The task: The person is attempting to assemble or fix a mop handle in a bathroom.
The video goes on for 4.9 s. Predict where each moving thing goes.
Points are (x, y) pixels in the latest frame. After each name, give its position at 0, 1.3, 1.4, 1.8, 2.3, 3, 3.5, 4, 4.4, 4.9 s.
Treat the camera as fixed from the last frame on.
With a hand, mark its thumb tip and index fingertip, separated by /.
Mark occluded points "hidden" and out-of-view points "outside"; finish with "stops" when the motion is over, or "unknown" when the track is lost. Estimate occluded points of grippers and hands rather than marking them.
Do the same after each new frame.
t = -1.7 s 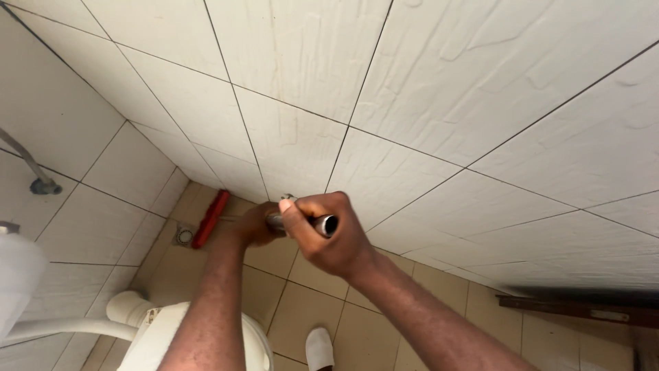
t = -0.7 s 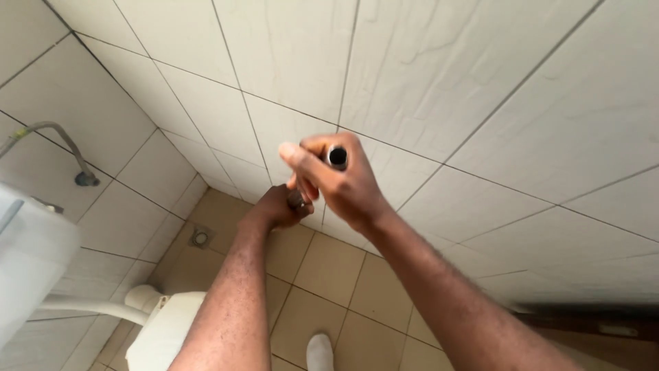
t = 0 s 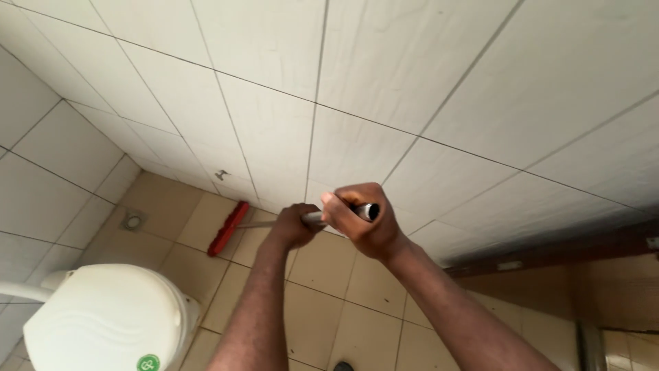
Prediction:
red broom with metal handle: (229, 229) (237, 247) (242, 248) (279, 268) (177, 247) (251, 290) (340, 347) (223, 296) (242, 291) (238, 292)
left hand: (325, 225)/(320, 220) (329, 260)/(337, 255) (346, 262)/(347, 261) (393, 254)/(387, 260) (283, 242)/(284, 243) (364, 274)/(363, 276) (413, 278)/(410, 283) (304, 282)/(311, 275) (360, 263)/(356, 263) (338, 216)/(330, 228)
right hand: (324, 196)/(349, 226) (352, 257)/(361, 297) (370, 255)/(380, 298) (453, 220)/(474, 289) (278, 236)/(295, 279) (410, 287)/(419, 327) (526, 342)/outside (347, 317)/(374, 353) (418, 250)/(432, 300) (356, 196)/(381, 227)

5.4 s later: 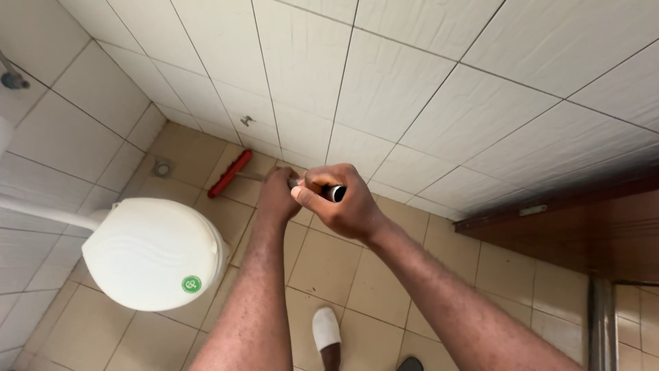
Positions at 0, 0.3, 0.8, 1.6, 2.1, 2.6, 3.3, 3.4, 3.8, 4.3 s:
red broom with metal handle: (231, 173) (254, 184) (341, 219) (447, 264) (377, 229) (374, 233) (499, 307) (510, 322) (426, 265) (307, 221)
left hand: (303, 184)/(295, 176) (340, 191)/(330, 180) (422, 233)/(421, 219) (472, 273)/(476, 274) (402, 234)/(402, 236) (398, 260)/(404, 260) (511, 309)/(514, 304) (512, 309)/(513, 304) (435, 253)/(433, 243) (354, 253)/(357, 236)
right hand: (296, 192)/(332, 204) (343, 207)/(352, 221) (470, 249)/(470, 264) (640, 333)/(636, 370) (523, 286)/(528, 315) (498, 306)/(532, 340) outside outside (609, 362)/outside (407, 296)/(423, 311)

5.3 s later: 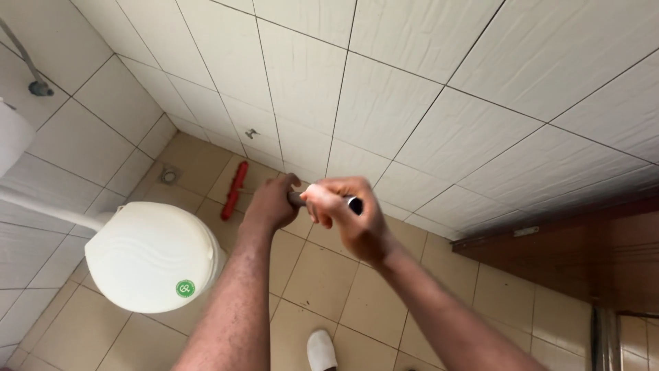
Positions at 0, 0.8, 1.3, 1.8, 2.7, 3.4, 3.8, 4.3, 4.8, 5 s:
red broom with metal handle: (235, 190) (349, 256) (434, 310) (307, 316) (368, 289) (302, 258) (414, 293) (483, 345) (314, 362) (297, 351)
left hand: (296, 200)/(299, 188) (419, 250)/(423, 247) (476, 246)/(476, 246) (372, 264)/(373, 266) (431, 219)/(430, 226) (369, 279)/(365, 262) (468, 295)/(462, 281) (477, 305)/(473, 296) (353, 325)/(353, 316) (354, 310)/(357, 306)
right hand: (319, 192)/(330, 222) (530, 255)/(546, 284) outside (444, 292)/(458, 318) (552, 187)/(598, 233) (394, 309)/(417, 324) (570, 341)/(602, 366) outside outside outside

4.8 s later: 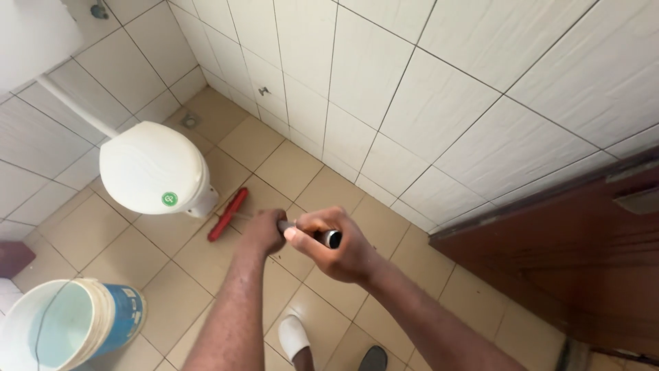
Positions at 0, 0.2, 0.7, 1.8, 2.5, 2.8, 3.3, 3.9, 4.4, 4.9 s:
red broom with metal handle: (228, 214) (221, 212) (236, 192) (285, 116) (291, 103) (271, 107) (305, 135) (375, 200) (374, 179) (316, 174)
left hand: (282, 229)/(285, 225) (289, 223)/(293, 223) (296, 188)/(302, 189) (341, 143)/(344, 143) (342, 123)/(340, 127) (314, 161)/(326, 160) (359, 205)/(369, 208) (439, 283)/(453, 286) (435, 228)/(455, 229) (364, 234)/(377, 239)
right hand: (292, 233)/(315, 244) (296, 217)/(314, 231) (283, 130)/(310, 152) (350, 102)/(365, 120) (352, 62)/(365, 87) (327, 127)/(340, 146) (396, 175)/(385, 189) (537, 301)/(504, 303) (554, 208)/(531, 235) (441, 226)/(430, 261)

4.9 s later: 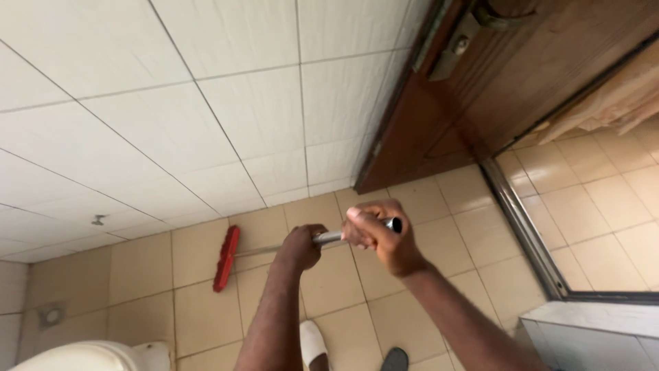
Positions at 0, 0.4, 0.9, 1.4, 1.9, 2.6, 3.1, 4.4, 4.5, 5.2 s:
red broom with metal handle: (227, 258) (317, 261) (375, 251) (262, 263) (268, 229) (128, 258) (139, 271) outside outside outside
left hand: (314, 245)/(326, 237) (407, 240)/(419, 234) (421, 222)/(435, 213) (317, 250)/(329, 236) (356, 214)/(369, 201) (212, 220)/(215, 208) (232, 230)/(227, 226) (240, 296)/(241, 287) (253, 309)/(251, 298) (222, 340)/(225, 335)
right hand: (355, 209)/(375, 240) (520, 205)/(545, 241) (546, 188)/(572, 230) (375, 238)/(375, 263) (407, 162)/(428, 196) (193, 183)/(208, 205) (199, 223)/(223, 232) (234, 334)/(277, 303) (248, 345)/(282, 323) outside

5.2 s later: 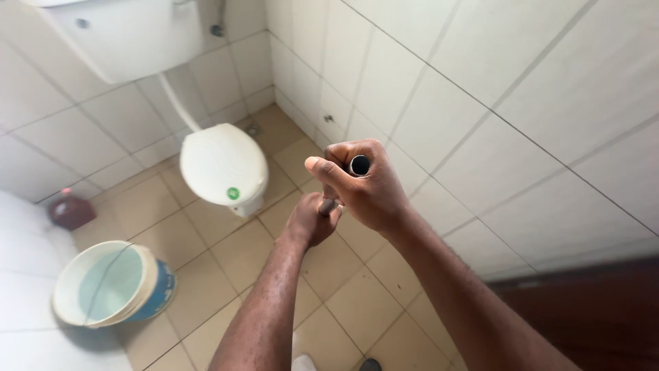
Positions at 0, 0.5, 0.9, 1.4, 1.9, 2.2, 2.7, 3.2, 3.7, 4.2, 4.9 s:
red broom with metal handle: (325, 207) (202, 208) (96, 223) (83, 159) (9, 154) outside outside outside (49, 100) (77, 124) (68, 128)
left hand: (337, 208)/(337, 210) (228, 208)/(232, 204) (186, 186)/(185, 177) (166, 155)/(168, 157) (112, 157)/(108, 160) (67, 161)/(62, 159) (97, 137)/(105, 139) (92, 102)/(109, 102) (125, 144)/(135, 151) (137, 175)/(140, 179) (133, 150)/(135, 152)
right hand: (313, 161)/(345, 190) (151, 186)/(202, 198) (114, 166)/(163, 179) (100, 125)/(149, 132) (30, 119)/(66, 129) outside/(15, 143) (6, 81)/(37, 80) outside (42, 138)/(51, 143) (66, 164)/(77, 172) (46, 129)/(62, 142)

